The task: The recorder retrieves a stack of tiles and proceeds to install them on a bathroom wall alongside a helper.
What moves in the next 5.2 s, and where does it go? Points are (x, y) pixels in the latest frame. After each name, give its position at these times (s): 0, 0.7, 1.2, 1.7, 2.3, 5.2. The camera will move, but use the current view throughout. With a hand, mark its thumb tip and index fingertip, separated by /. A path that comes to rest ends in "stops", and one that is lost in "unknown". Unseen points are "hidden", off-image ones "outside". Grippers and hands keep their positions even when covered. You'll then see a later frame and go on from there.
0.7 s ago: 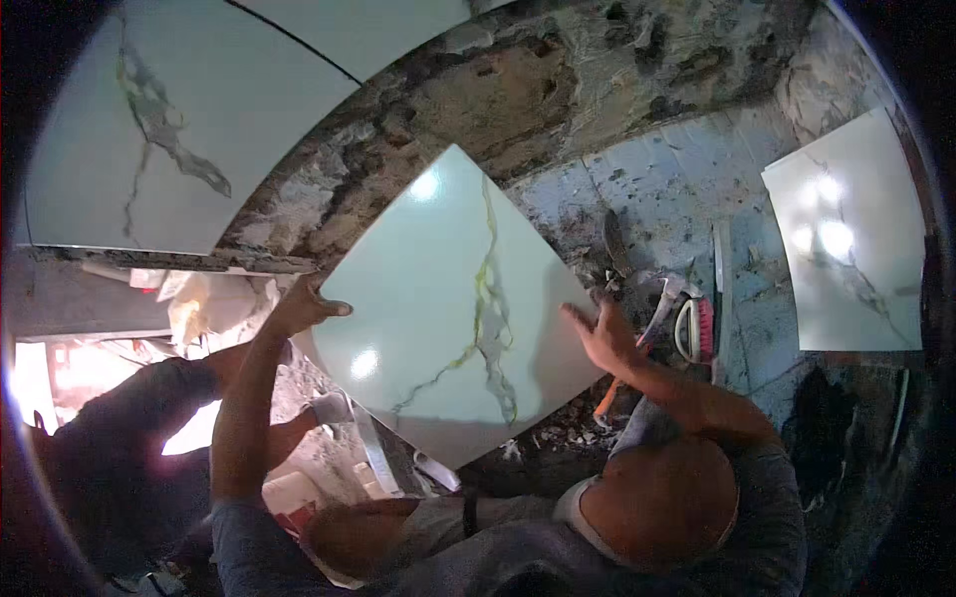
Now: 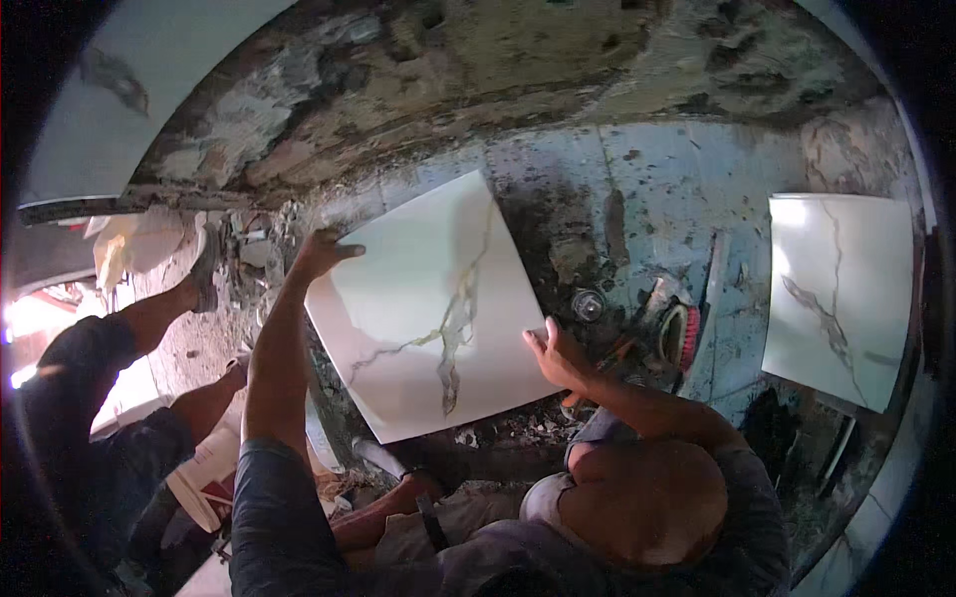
tape measure with yellow blade: (587, 304) (574, 306) (590, 309) (602, 322) (294, 371) hidden
left hand: (360, 251)/(346, 244) (329, 244)/(324, 233) (330, 349)/(326, 320) (343, 362)/(334, 345) (315, 317)/(342, 296) (320, 197)/(321, 186)
right hand: (529, 344)/(535, 322) (585, 323)/(577, 295) (596, 316)/(598, 284) (607, 323)/(615, 284) (338, 329)/(337, 273) unknown

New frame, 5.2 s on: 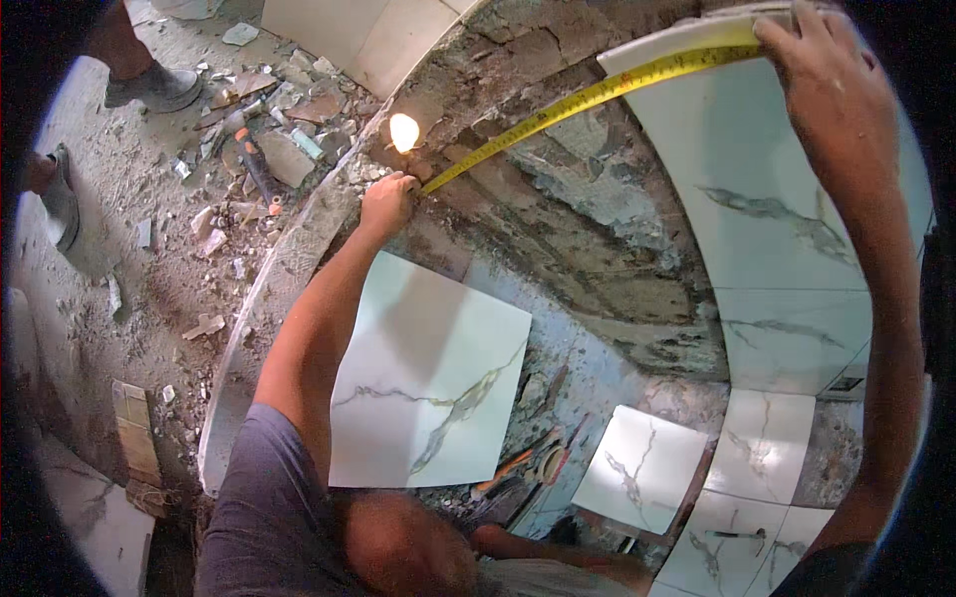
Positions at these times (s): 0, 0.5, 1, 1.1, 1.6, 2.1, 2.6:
tape measure with yellow blade: (783, 42) (826, 291) (802, 399) (798, 412) (665, 486) (717, 411) (572, 409)
left hand: (404, 195)/(414, 189) (426, 243)/(426, 226) (403, 224)/(386, 197) (402, 228)/(395, 199) (438, 294)/(447, 261) (464, 310)/(463, 306) (539, 391)/(560, 370)

